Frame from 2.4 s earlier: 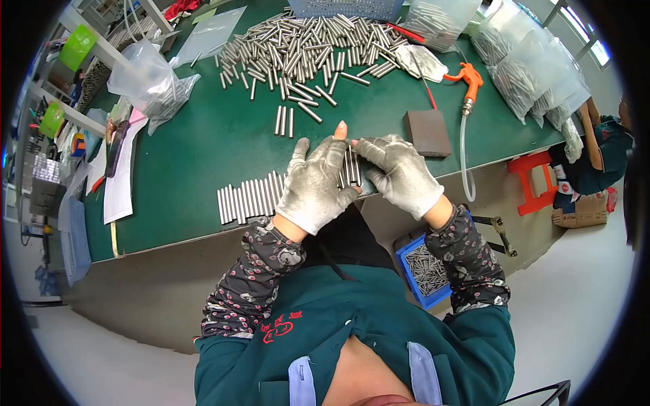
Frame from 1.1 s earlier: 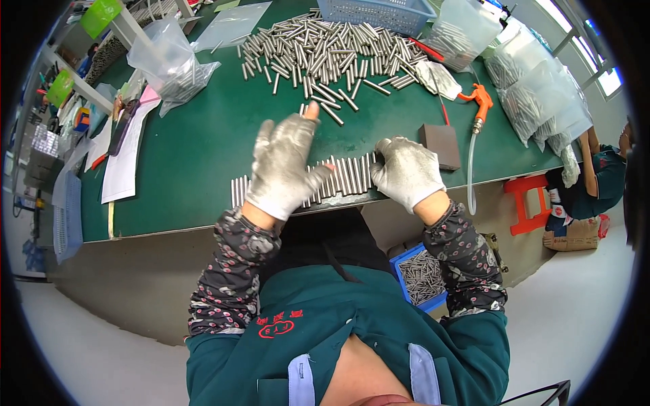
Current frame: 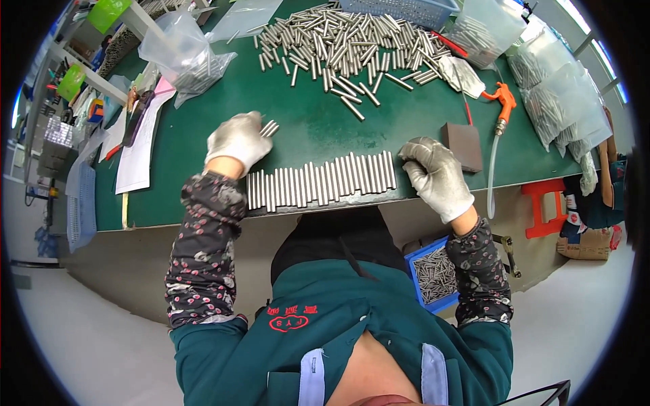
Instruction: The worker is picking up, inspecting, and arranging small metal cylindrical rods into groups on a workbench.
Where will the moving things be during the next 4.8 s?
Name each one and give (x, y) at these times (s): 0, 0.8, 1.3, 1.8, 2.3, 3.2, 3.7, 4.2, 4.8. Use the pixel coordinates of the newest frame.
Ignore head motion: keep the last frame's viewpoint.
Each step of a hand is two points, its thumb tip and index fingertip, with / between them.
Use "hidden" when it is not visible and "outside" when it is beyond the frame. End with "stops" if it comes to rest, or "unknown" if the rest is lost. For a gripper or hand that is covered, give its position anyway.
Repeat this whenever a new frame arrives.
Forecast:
orange air blow gun: (505, 100) (505, 100) (505, 100) (505, 100) (505, 100) (503, 101) (514, 152) (467, 237) (459, 263)
row of metal rods: (321, 183) (311, 186) (315, 186) (322, 183) (321, 183) (319, 184) (335, 191) (335, 191) (328, 185)
left hand: (261, 139)/(254, 132) (286, 221)/(275, 165) (305, 221)/(288, 159) (347, 210)/(337, 153) (362, 216)/(365, 162) (388, 232)/(405, 186) (423, 195)/(446, 112) (430, 190)/(452, 139) (372, 224)/(407, 160)
right hand: (412, 165)/(406, 155) (359, 213)/(362, 151) (353, 210)/(348, 154) (408, 191)/(414, 143) (404, 203)/(404, 179) (500, 117)/(503, 122) (509, 199)/(517, 177) (442, 283)/(430, 245) (446, 286)/(446, 273)

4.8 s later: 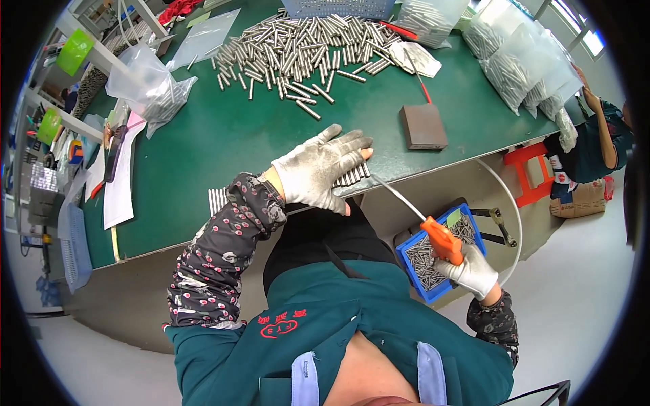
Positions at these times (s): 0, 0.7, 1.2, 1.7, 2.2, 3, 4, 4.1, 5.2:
orange air blow gun: (443, 241) (436, 238) (429, 244) (408, 240) (402, 251) (389, 247) (362, 246) (363, 245) (342, 243)
row of metal rods: (292, 187) (289, 189) (287, 189) (285, 186) (285, 186) (279, 187) stops
left hand: (346, 218)/(369, 149) (347, 216)/(371, 149) (348, 217)/(370, 150) (298, 234)/(313, 168) (300, 233)/(313, 165) (271, 228)/(273, 145) (263, 242)/(264, 169) (257, 238)/(254, 163) (244, 227)/(233, 176)
right hand: (435, 267)/(433, 254) (429, 264)/(427, 252) (422, 271)/(422, 259) (403, 269)/(404, 255) (403, 275)/(402, 263) (388, 274)/(386, 257) (367, 274)/(362, 257) (368, 273)/(362, 255) (351, 272)/(346, 254)

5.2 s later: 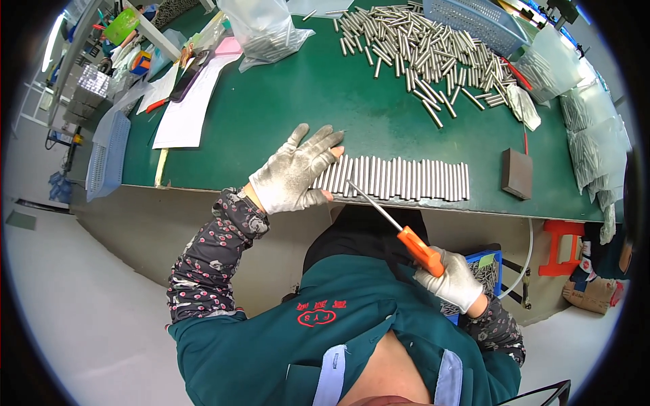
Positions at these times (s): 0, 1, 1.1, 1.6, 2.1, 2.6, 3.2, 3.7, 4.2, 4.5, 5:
orange air blow gun: (420, 251) (451, 271) (452, 274) (583, 182) (558, 159) (558, 159) (552, 153) (557, 148) (594, 165) stops
single metal rod: hidden hidden hidden (470, 180) (470, 180) (470, 180) (470, 180) (470, 180) (484, 164) (481, 178) (481, 179)
row of metal rods: (384, 178) (393, 178) (393, 178) (395, 177) (399, 178) (393, 177) (394, 176) (395, 170) (447, 183) stops
left hand: (334, 203)/(340, 148) (359, 203)/(367, 151) unknown
right hand: (415, 280)/(414, 261) (435, 297)/(436, 281) (437, 299)/(436, 283) (571, 193)/(563, 198) (557, 176)/(556, 167) (562, 169)/(562, 164) (550, 171)/(558, 164) (553, 165)/(562, 154) (482, 185)/(477, 182) (489, 194)/(486, 193) (492, 194)/(488, 194)

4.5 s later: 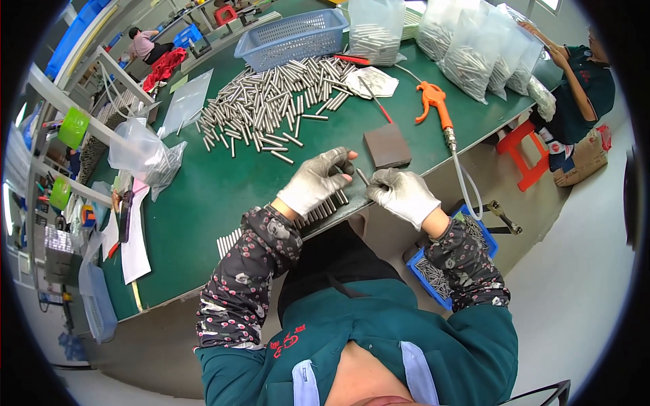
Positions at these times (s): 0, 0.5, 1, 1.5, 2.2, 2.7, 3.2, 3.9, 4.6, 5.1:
brown sanding block: (387, 146) (387, 146) (393, 141) (406, 152) (409, 156) (412, 160) (414, 167) (410, 181) (411, 180) (398, 183)
single metal rod: (363, 178) (364, 178) (369, 181) (371, 178) (375, 183) (377, 183) (379, 182) (380, 178) stops
left hand: (351, 183)/(353, 154) (357, 175)/(360, 169) (359, 172)/(360, 168) (359, 169)/(362, 159) (362, 171)/(364, 158) (365, 171)/(365, 158) (366, 172)/(368, 158) (367, 170)/(368, 158) (376, 172)/(373, 168) (377, 169)/(375, 171)
right hand: (370, 190)/(373, 189) (374, 188)/(376, 188) (382, 151)/(399, 123) (399, 170)/(405, 136) (393, 179)/(397, 149) (396, 177)/(402, 150) (397, 187)/(402, 158) (399, 200)/(403, 171) (401, 199)/(405, 168) (402, 193)/(401, 163)

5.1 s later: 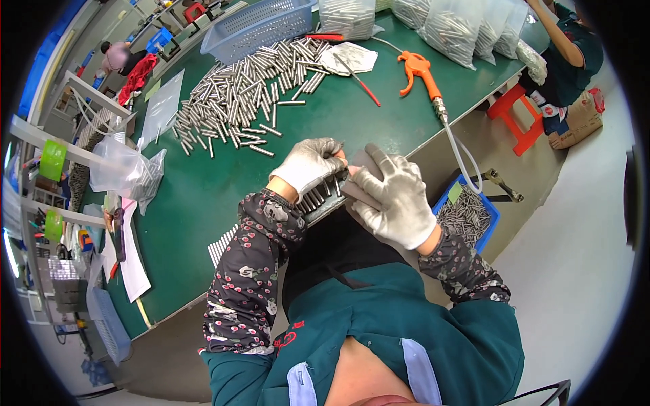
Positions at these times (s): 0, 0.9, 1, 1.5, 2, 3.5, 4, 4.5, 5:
brown sanding block: (366, 178) (383, 164) (383, 166) (398, 154) (408, 155) (383, 153) (384, 152) (366, 159) (372, 155)
single metal rod: (346, 168) (352, 170) (353, 170) (358, 170) (360, 171) (354, 165) (356, 165) hidden hidden
left hand: (342, 164)/(340, 166) (343, 164)/(342, 165) (343, 164)/(342, 164) (345, 163)/(343, 164) (346, 163)/(344, 162) (347, 165)/(348, 160) (343, 161)/(347, 156) stops
right hand: (370, 189)/(367, 157) (380, 183)/(378, 154) (375, 192)/(372, 162) (385, 189)/(383, 156) (392, 189)/(391, 154) (375, 177)/(376, 144) (376, 176)/(377, 142) (363, 174)/(362, 150) (368, 173)/(365, 147)

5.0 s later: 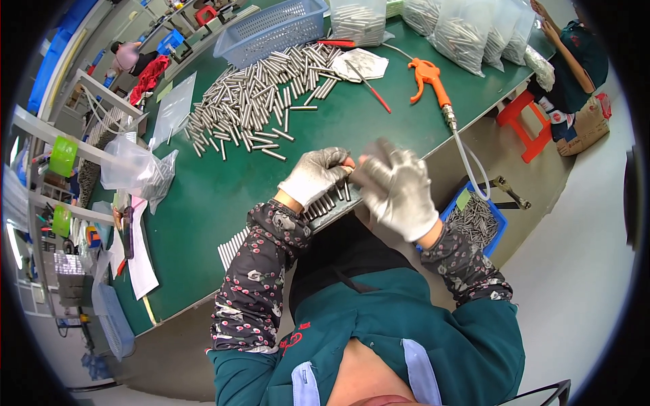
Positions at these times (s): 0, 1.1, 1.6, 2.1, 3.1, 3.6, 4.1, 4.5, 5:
brown sanding block: (375, 167) (384, 163) (394, 137) stops
left hand: (347, 171)/(350, 164) (349, 171)/(352, 162) (350, 172)/(354, 163) (325, 164)/(339, 150) (355, 230)/(349, 170) (364, 205)/(363, 169) (351, 206)/(319, 137) (308, 231)/(272, 181) (331, 217)/(292, 178)
right hand: (370, 185)/(368, 160) (373, 188)/(375, 155) (384, 157)/(389, 128) (376, 190)/(378, 178) (360, 221)/(350, 201) (372, 202)/(371, 195) (373, 198)/(368, 187) (316, 210)/(312, 168) (304, 182)/(312, 171)

